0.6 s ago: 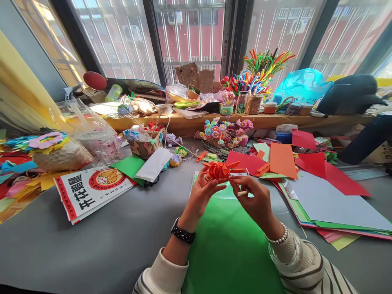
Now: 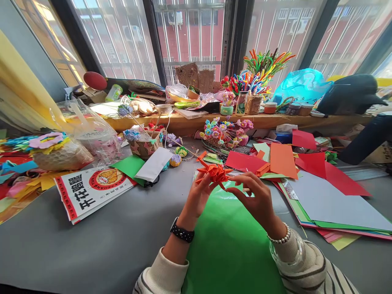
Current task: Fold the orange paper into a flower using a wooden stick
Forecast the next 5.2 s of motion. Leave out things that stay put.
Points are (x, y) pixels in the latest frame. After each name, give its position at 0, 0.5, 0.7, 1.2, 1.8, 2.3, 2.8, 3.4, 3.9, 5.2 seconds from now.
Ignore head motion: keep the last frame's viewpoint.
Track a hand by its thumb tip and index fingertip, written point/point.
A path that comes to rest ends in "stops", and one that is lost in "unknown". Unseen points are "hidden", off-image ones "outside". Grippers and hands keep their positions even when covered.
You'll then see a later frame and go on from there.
orange paper flower: (216, 174) (218, 182) (218, 182) (218, 183) (223, 176) (226, 176) (226, 176) (223, 179) (224, 180) (220, 177)
thin wooden stick: (250, 190) (244, 192) (244, 193) (245, 194) (246, 189) (250, 183) (250, 183) (246, 188) (247, 188) (258, 192)
left hand: (209, 174)/(214, 169) (216, 172)/(221, 173) (217, 174)/(221, 176) (217, 174)/(222, 175) (217, 175)/(222, 178) (229, 187)/(228, 197) (230, 188)/(228, 195) (231, 191)/(222, 174) (231, 192)/(224, 177) (226, 184)/(219, 174)
right hand: (229, 189)/(230, 182) (224, 190)/(224, 193) (224, 191)/(223, 192) (224, 190)/(223, 191) (232, 181)/(232, 185) (236, 178)/(236, 182) (236, 178)/(236, 181) (231, 184)/(232, 187) (233, 183)/(231, 187) (232, 184)/(227, 181)

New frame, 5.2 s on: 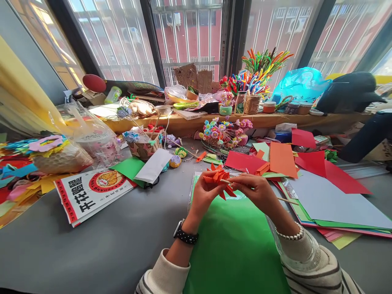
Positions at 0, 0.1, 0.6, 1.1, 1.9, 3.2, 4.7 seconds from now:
left hand: (226, 185)/(218, 175) (226, 186)/(219, 175) (229, 188)/(220, 176) (227, 185)/(218, 173) (219, 185)/(223, 181) (227, 188)/(212, 162) (231, 191)/(220, 176)

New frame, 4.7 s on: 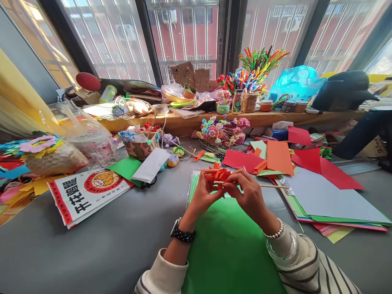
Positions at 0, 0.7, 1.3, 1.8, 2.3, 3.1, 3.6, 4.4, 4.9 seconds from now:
orange paper flower: (219, 176) (219, 177) (219, 178) (220, 179) (220, 180) (226, 183) (225, 186) stops
thin wooden stick: (252, 185) (252, 185) (245, 187) (242, 189) (242, 189) (248, 188) (248, 193) stops
left hand: (228, 189)/(217, 175) (226, 189)/(215, 175) (227, 191)/(218, 172) (227, 191)/(220, 176) (228, 192)/(218, 173) (222, 192)/(221, 174) (223, 194)/(223, 177) (225, 198)/(223, 179) (224, 198)/(222, 181)
right hand: (226, 183)/(227, 184) (227, 184)/(226, 184) (230, 183)/(228, 185) (232, 182)/(228, 184) (230, 184)/(228, 185) (227, 193)/(226, 173) (228, 191)/(224, 178) (228, 191)/(224, 179) (228, 191)/(224, 183)

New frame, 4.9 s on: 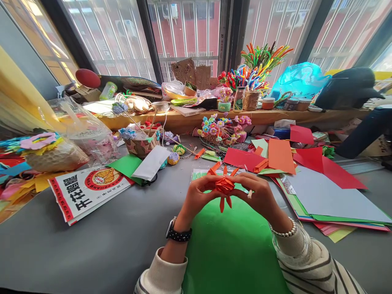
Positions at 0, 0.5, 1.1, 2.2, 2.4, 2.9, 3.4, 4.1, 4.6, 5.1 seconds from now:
orange paper flower: (225, 186) (225, 187) (213, 176) (215, 183) (213, 179) (215, 184) (224, 169) (229, 192) (225, 194) (226, 184)
thin wooden stick: (251, 193) (251, 193) (253, 180) (255, 183) (258, 182) (245, 188) (250, 187) (246, 191) stops
left hand: (225, 196)/(223, 180) (225, 196)/(223, 180) (217, 185)/(213, 168) (212, 181)/(228, 194) (212, 176)/(225, 188) (220, 175)/(220, 183) (223, 184)/(212, 162) (229, 188)/(227, 185) (224, 188)/(227, 185) (223, 183)/(223, 179)
right hand: (229, 189)/(225, 181) (229, 190)/(225, 181) (236, 178)/(237, 163) (235, 179)/(238, 177) (238, 177)/(240, 169) (229, 186)/(221, 179) (231, 179)/(233, 178) (227, 184)/(229, 184) (233, 186)/(226, 184) (230, 182)/(227, 179)

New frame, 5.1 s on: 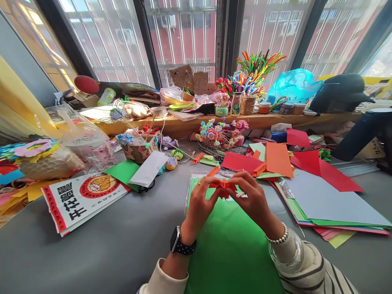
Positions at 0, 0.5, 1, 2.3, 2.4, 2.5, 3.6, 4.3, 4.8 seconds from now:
orange paper flower: (224, 189) (225, 197) (224, 195) (223, 191) (223, 191) (223, 195) (227, 202) (227, 204) (228, 206)
left hand: (221, 189)/(222, 184) (224, 196)/(222, 194) (222, 192)/(220, 190) (221, 193)/(223, 192) (220, 193)/(222, 192) (220, 193)/(222, 192) (225, 200)/(224, 195) stops
right hand: (228, 188)/(225, 184) (226, 196)/(227, 194) (229, 192)/(227, 191) (228, 191)/(224, 188) (228, 191)/(224, 188) (228, 192)/(224, 189) (233, 199)/(229, 193) stops

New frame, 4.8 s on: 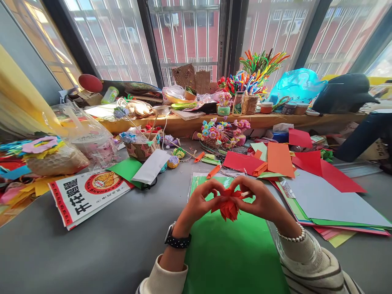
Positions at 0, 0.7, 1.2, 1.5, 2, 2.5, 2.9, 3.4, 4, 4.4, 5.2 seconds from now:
orange paper flower: (228, 204) (228, 205) (227, 203) (227, 202) (227, 200) (226, 193) (222, 183) (225, 197) stops
thin wooden stick: (246, 193) (246, 193) (246, 193) (245, 193) (245, 193) (243, 195) (247, 200) (247, 188) (241, 186) (236, 186) hidden
right hand: (234, 198)/(231, 192) (234, 199)/(230, 193) (234, 199)/(231, 193) (233, 198)/(230, 193) (234, 198)/(229, 194) (232, 197)/(229, 196) (233, 193)/(233, 199) (233, 194)/(231, 190) (230, 191)/(231, 187) stops

